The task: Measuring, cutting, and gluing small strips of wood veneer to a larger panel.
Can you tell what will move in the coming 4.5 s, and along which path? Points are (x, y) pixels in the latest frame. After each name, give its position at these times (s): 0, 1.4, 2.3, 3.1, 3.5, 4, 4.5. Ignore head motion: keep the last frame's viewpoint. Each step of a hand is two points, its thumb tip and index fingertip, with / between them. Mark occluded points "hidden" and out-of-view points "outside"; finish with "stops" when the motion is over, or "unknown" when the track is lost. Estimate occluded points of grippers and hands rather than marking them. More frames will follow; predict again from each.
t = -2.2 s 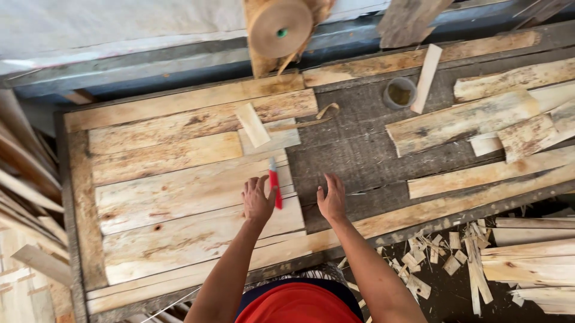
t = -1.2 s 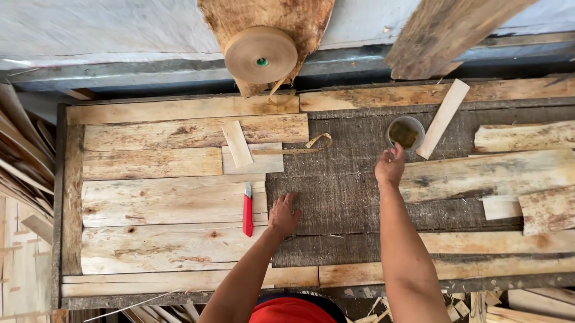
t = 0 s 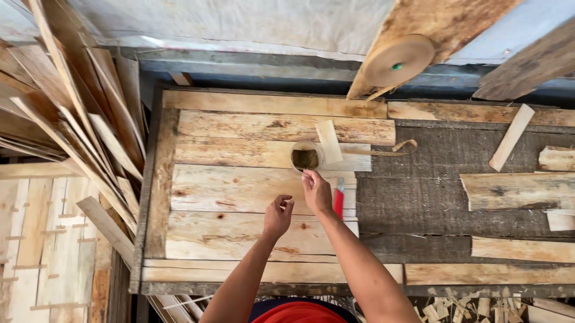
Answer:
small clear plastic cup: (306, 157) (289, 143) stops
narrow strip of brown paper tape: (389, 153) (310, 173) (286, 155) (286, 153) (280, 153) (286, 163) (289, 150)
left hand: (292, 201)/(289, 198) (311, 178)/(306, 165) (279, 159)/(279, 168) (280, 156)/(276, 169) (274, 156)/(276, 164) (276, 159)/(285, 167) (276, 155)/(279, 166)
right hand: (304, 177)/(305, 172) (309, 168)/(310, 157) (299, 143)/(304, 136) (280, 153)/(306, 133) (295, 143)/(310, 135) (283, 156)/(281, 156) (287, 147)/(302, 140)

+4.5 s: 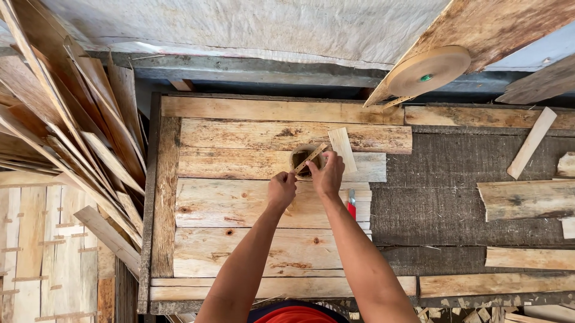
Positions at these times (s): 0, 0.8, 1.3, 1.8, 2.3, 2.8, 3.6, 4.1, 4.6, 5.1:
narrow strip of brown paper tape: (305, 162) (304, 163) (297, 187) (295, 191) (296, 195) (296, 208) (237, 200) (189, 177) (178, 157) (175, 143)
left hand: (294, 170)/(296, 182) (294, 172)/(295, 183) (296, 193)/(297, 203) (289, 205)/(291, 216) (290, 210)/(293, 220) (289, 227)/(292, 235) (226, 216)/(230, 220) (175, 194)/(179, 196) (167, 170)/(173, 176) (179, 157)/(187, 162)
right hand: (306, 163)/(322, 156) (297, 167)/(324, 151) (298, 166)/(322, 156) (303, 161)/(323, 155) (311, 174)/(313, 169) (306, 184)/(308, 183) (250, 175)/(254, 174) (200, 157)/(205, 157) (184, 137)/(187, 137) (169, 119)/(167, 120)

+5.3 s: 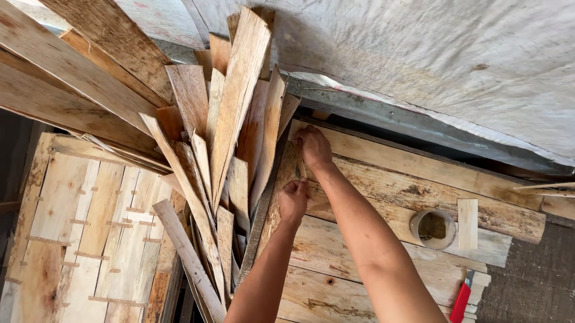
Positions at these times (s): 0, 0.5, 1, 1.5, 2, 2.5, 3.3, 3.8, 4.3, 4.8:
left hand: (305, 179)/(310, 186) (306, 178)/(311, 184) (304, 176)/(310, 183) (305, 177)/(310, 183) (305, 176)/(310, 182) (306, 176)/(310, 183) (310, 175)/(311, 181) (316, 170)/(313, 170) (318, 182)/(317, 181) (301, 182)/(298, 181)
right hand: (300, 142)/(296, 139) (301, 139)/(295, 136) (299, 139)/(295, 136) (303, 127)/(296, 129) (294, 138)/(301, 128) (301, 141)/(297, 131) (295, 144)/(299, 133) (292, 146)/(300, 121) (291, 145)/(300, 128) (293, 141)/(300, 133)

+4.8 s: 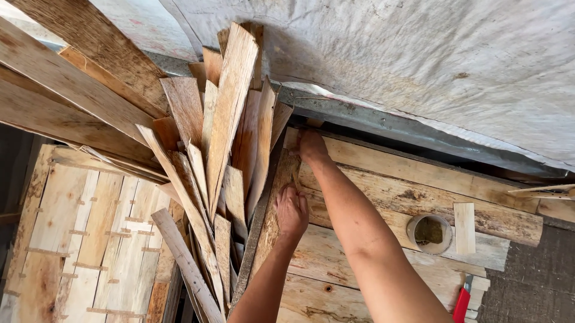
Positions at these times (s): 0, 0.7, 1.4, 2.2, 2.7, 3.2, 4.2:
narrow strip of brown paper tape: (296, 173) (297, 173) (299, 180) (289, 203) (284, 208) (287, 223) (352, 262)
left hand: (301, 192)/(297, 192) (298, 195)/(297, 192) (300, 199)/(297, 195) (287, 215)/(281, 202) (275, 221)/(275, 223) (289, 240)/(290, 242) (338, 279)/(337, 280)
right hand: (292, 152)/(299, 144) (287, 148)/(302, 143) (308, 164)/(307, 156) (303, 197)/(315, 173) (302, 199)/(313, 174) (300, 236)/(300, 233) (346, 272)/(351, 263)

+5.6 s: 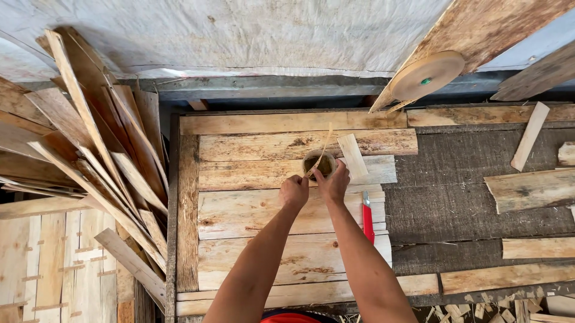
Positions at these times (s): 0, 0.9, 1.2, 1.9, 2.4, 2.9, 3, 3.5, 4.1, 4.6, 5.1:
small clear plastic cup: (319, 165) (319, 164) (318, 165) (316, 169) (315, 172) (314, 173) (313, 172) (308, 174) stops
narrow strip of brown paper tape: (320, 157) (326, 159) (326, 159) (304, 185) (297, 197) (294, 200) (295, 199) (294, 197) (285, 202) (238, 195) (207, 183)
left hand: (307, 176)/(303, 187) (309, 171)/(304, 182) (309, 173)/(304, 184) (299, 196)/(297, 209) (287, 212)/(285, 225) (280, 219)/(279, 233) (280, 221)/(279, 234) (277, 221)/(278, 234) (274, 229)/(276, 237) (228, 228)/(235, 231) (206, 217)/(210, 220)
right hand: (313, 171)/(338, 159) (309, 171)/(339, 156) (306, 174)/(338, 158) (308, 174)/(334, 163) (309, 175)/(335, 164) (309, 174)/(332, 162) (311, 172)/(331, 164) (321, 161)/(325, 160) (300, 169)/(303, 169) (247, 162)/(251, 161) (207, 150)/(210, 149)

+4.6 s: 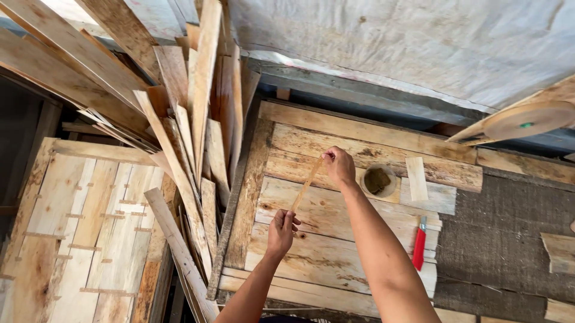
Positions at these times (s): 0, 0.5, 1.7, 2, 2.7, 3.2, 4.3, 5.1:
narrow strip of brown paper tape: (306, 184) (277, 166) (268, 151) stops
left hand: (290, 212)/(295, 217) (269, 197)/(271, 201) (262, 178)/(264, 183) (262, 178)/(263, 184) stops
right hand: (323, 155)/(325, 155) (285, 134)/(288, 134) (276, 120)/(274, 121) (275, 120)/(274, 120) (277, 121)/(275, 121) (281, 119)/(280, 115) (272, 121)/(280, 126) (271, 120)/(281, 126)

